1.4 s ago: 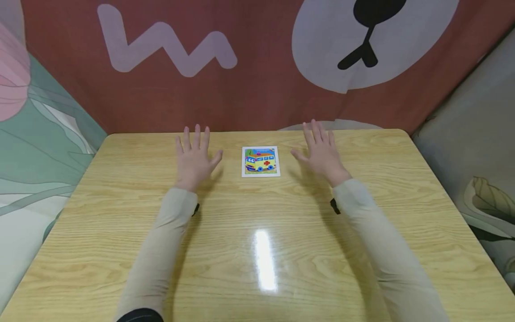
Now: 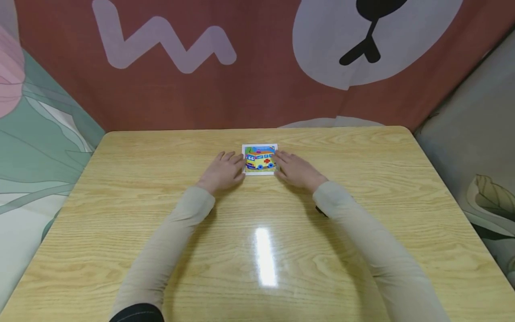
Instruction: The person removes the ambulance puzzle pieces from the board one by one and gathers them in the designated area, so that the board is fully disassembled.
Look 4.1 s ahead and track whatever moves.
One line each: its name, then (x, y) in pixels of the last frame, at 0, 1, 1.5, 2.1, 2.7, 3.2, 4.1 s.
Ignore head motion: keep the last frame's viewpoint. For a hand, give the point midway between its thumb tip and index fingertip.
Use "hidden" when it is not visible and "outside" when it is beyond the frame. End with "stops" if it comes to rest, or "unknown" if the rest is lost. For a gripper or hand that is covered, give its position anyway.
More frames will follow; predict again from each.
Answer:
white ambulance puzzle board: (260, 159) (259, 166) (258, 174) stops
left hand: (249, 167) (247, 177) (247, 183) (246, 172) (248, 164) stops
right hand: (275, 164) (274, 173) (273, 182) (270, 174) unknown

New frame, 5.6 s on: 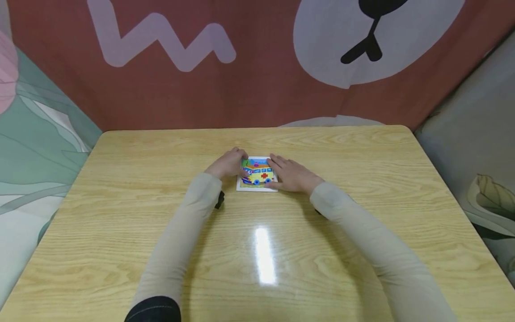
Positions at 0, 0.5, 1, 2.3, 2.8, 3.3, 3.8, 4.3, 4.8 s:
green tree corner puzzle piece: (246, 164) (246, 164) (246, 164) (246, 163) (246, 163) (247, 162) (244, 156) (220, 153) (199, 154)
left hand: (252, 167) (252, 167) (251, 167) (252, 166) (251, 165) (249, 162) (243, 153) (220, 150) (197, 152)

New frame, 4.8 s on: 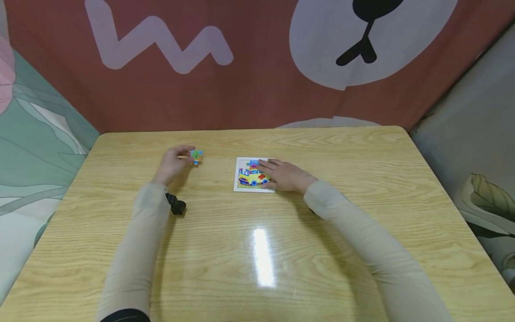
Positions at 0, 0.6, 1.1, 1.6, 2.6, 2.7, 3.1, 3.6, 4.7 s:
green tree corner puzzle piece: (196, 156) (183, 160) stops
left hand: (195, 153) (181, 158) (181, 160) (178, 159) (184, 152) (190, 151) (220, 152) (247, 161) (254, 164)

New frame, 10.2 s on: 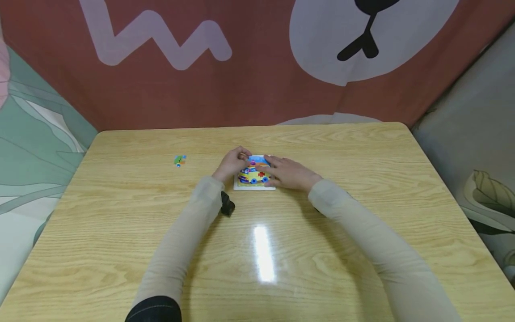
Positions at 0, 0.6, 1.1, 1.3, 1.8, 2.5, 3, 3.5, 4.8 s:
blue and red edge puzzle piece: (256, 160) (256, 160) (253, 156) (249, 154) (231, 155) (206, 155) (191, 153) (194, 157) (197, 160)
left hand: (253, 159) (253, 159) (251, 156) (247, 153) (229, 153) (201, 152) (185, 151) (188, 156) (191, 157)

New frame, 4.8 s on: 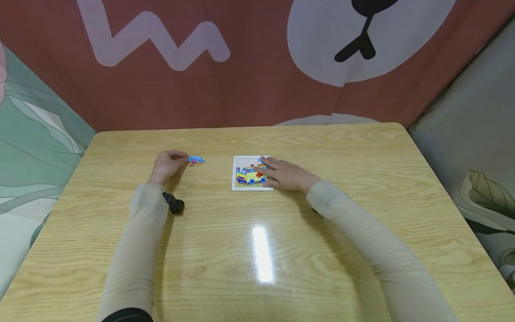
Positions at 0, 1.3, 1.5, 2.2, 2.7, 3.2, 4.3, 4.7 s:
left hand: (189, 157) (248, 158) (255, 160) (262, 162) (260, 163) (260, 162) (262, 157) (255, 153)

